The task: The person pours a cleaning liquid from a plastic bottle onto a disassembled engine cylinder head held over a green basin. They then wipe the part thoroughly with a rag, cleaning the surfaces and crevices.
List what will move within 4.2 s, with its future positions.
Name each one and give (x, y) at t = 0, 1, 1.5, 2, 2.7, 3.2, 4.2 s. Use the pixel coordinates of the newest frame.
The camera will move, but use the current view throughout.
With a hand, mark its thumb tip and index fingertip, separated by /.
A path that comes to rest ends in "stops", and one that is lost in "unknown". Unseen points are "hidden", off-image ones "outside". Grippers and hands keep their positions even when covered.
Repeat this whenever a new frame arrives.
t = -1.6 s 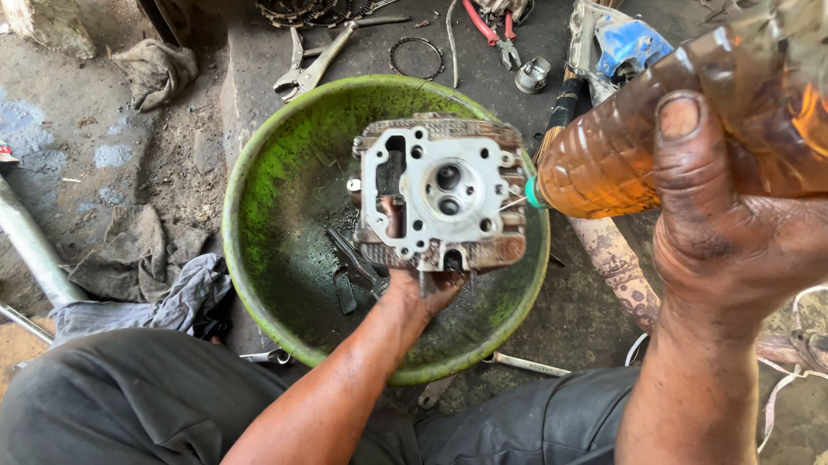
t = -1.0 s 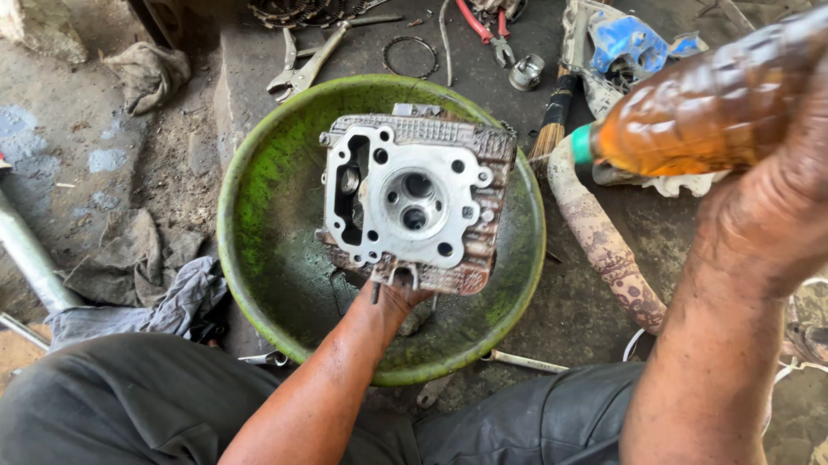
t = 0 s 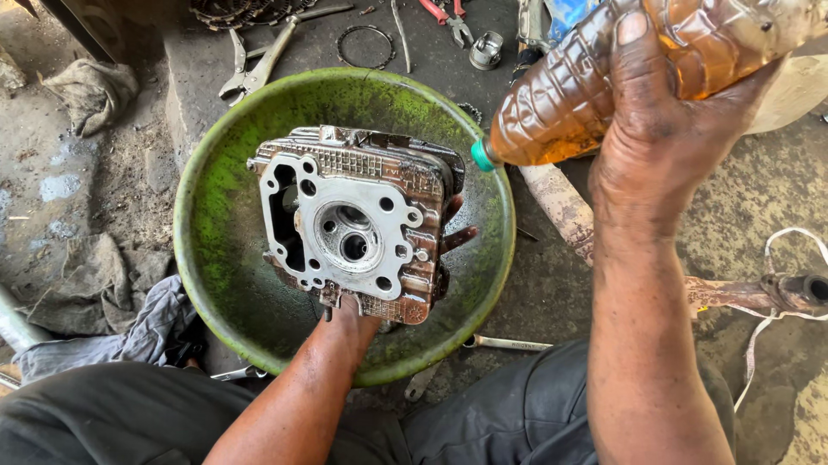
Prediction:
metal engine cylinder head: (354, 225) (392, 192) (387, 187) (379, 177) (428, 212) (428, 226) (417, 264)
plastic bottle with green cap: (634, 71) (631, 89) (579, 100) (574, 106) (607, 91) (608, 84) (647, 100)
left hand: (386, 195)/(435, 201) (344, 201)/(386, 188) (346, 208)/(376, 195) (341, 208)/(378, 187) (352, 184)/(403, 168) (356, 180)/(416, 167) (354, 224)/(405, 221)
right hand: (629, 67)/(742, 5) (654, 56)/(681, 29) (576, 72)/(607, 42) (562, 88)/(622, 50) (651, 79)/(647, 35) (683, 80)/(655, 51) (724, 73)/(699, 63)

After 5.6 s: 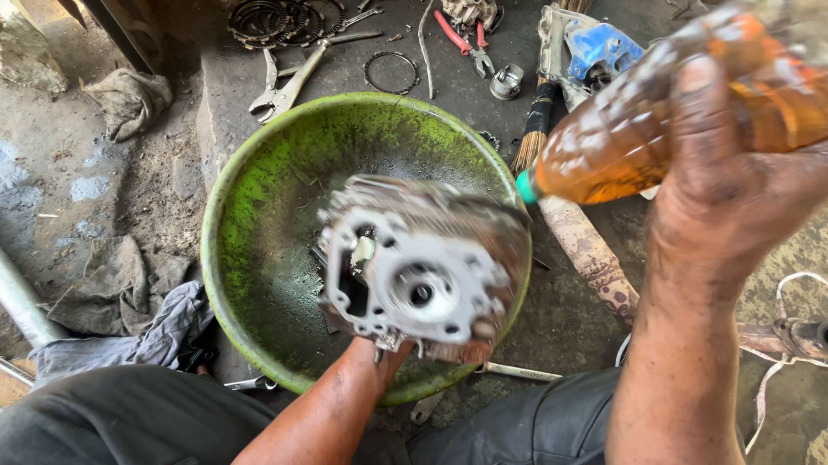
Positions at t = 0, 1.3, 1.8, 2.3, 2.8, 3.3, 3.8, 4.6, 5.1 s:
metal engine cylinder head: (417, 269) (360, 173) (386, 177) (386, 175) (388, 171) (371, 155) (378, 261) (395, 294) (400, 254)
plastic bottle with green cap: (673, 116) (625, 117) (590, 132) (574, 174) (586, 137) (660, 123) (698, 117) (668, 107) (684, 120)
left hand: (385, 229)/(434, 227) (353, 207)/(397, 188) (369, 210)/(416, 191) (369, 219)/(425, 199) (367, 212)/(419, 196) (365, 193)/(426, 184) (343, 222)/(392, 210) (386, 210)/(437, 206) (363, 211)/(395, 203)
right hand: (702, 86)/(736, 51) (634, 103)/(738, 75) (584, 136)/(696, 96) (528, 166)/(641, 128) (546, 149)/(665, 96) (666, 122)/(731, 75) (754, 93)/(762, 70) (710, 84)/(746, 64) (791, 99)/(750, 92)

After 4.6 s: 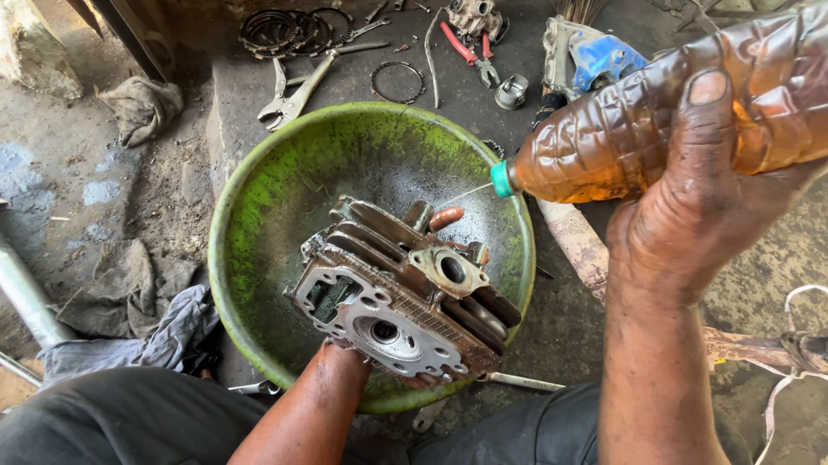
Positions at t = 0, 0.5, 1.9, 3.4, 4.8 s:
metal engine cylinder head: (404, 294) (408, 257) (458, 221) (466, 246) (464, 249)
plastic bottle with green cap: (673, 119) (689, 132) (662, 126) (634, 127) (625, 145)
left hand: (397, 213)/(446, 210) (373, 214)/(404, 207) (392, 227)/(428, 219) (409, 209)/(453, 201) (447, 249)/(470, 245)
right hand: (713, 98)/(748, 79) (792, 113)/(752, 106) (684, 106)/(699, 90) (650, 110)/(684, 86) (601, 138)/(668, 103)

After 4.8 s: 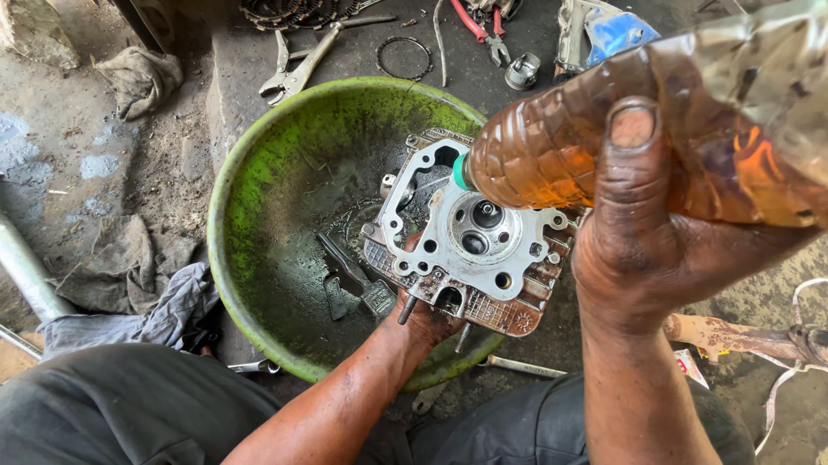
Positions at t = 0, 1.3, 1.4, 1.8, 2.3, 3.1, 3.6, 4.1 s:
metal engine cylinder head: (468, 239) (435, 230) (435, 230) (432, 228) (451, 235) (390, 159) (383, 174) (362, 161)
plastic bottle with green cap: (653, 129) (690, 154) (679, 154) (648, 156) (671, 133) (638, 186) (639, 230) (631, 219)
left hand: (450, 239)/(475, 235) (434, 191)/(422, 170) (437, 194)/(425, 172) (437, 194)/(423, 169) (417, 189)/(411, 170) (340, 178)/(381, 168) (335, 169)/(371, 159) (321, 162)/(352, 152)
right hand: (627, 122)/(706, 82) (770, 149)/(749, 138) (761, 146)/(738, 138) (693, 142)/(687, 111) (689, 142)/(674, 129) (667, 150)/(650, 153) (664, 198)/(642, 194) (680, 172)/(694, 179)

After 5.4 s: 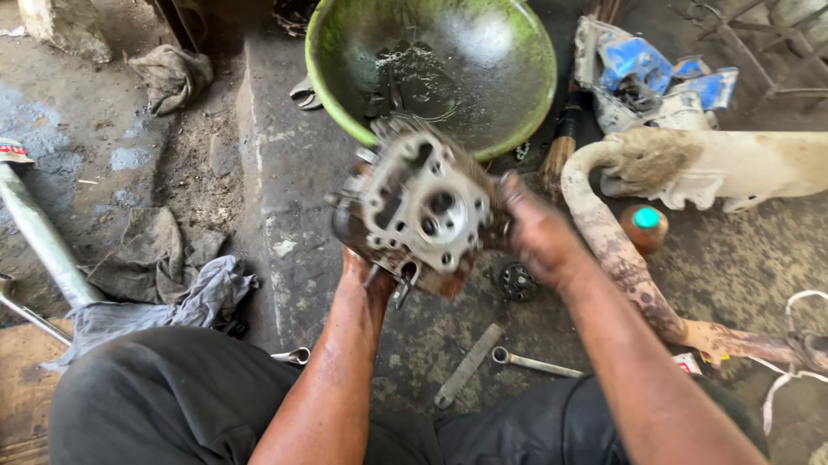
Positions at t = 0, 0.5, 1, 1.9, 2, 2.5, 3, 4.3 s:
metal engine cylinder head: (417, 209) (432, 248) (450, 263) stops
light grey rag: hidden outside (375, 433) (451, 173) (528, 255) (499, 243) (488, 208) (584, 200)
left hand: (394, 197)/(409, 196) (343, 211)/(356, 213) (388, 166)/(389, 170) (451, 188)/(442, 179) (531, 227)/(517, 201) (485, 188)/(476, 168) (492, 188)/(512, 164) (558, 297)/(561, 245)
right hand: (508, 180)/(479, 192) (488, 236)/(498, 237) (471, 406)/(448, 392) (496, 196)/(529, 164) (493, 207)/(556, 166) (464, 247)/(489, 155) (518, 188)/(499, 155) (529, 209)/(514, 201)

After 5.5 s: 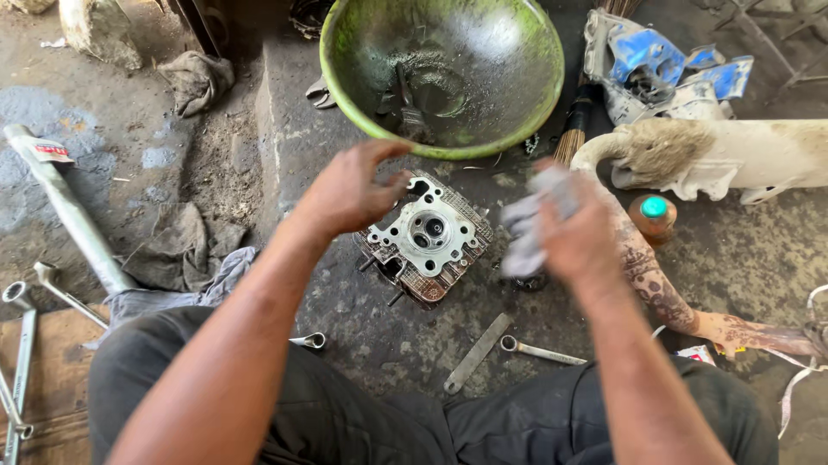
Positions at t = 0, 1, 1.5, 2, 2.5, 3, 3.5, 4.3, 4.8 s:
light grey rag: (534, 226) (423, 228) (408, 222) (427, 224) (421, 237) (431, 302) (469, 257) (460, 217) (476, 221)
left hand: (411, 177)/(411, 147) (375, 164)/(393, 188) (360, 165)/(398, 185) (364, 167)/(398, 184) (401, 180)/(392, 189) (397, 177)/(388, 192) (406, 178)/(399, 188) (406, 181)/(397, 194) (416, 184)/(402, 187)
right hand: (540, 204)/(541, 183) (381, 229)/(396, 183) (393, 205)/(417, 173) (395, 209)/(434, 171) (401, 240)/(447, 182) (431, 317)/(476, 265) (417, 304)/(442, 249) (415, 248)/(444, 186) (466, 207)/(478, 175)

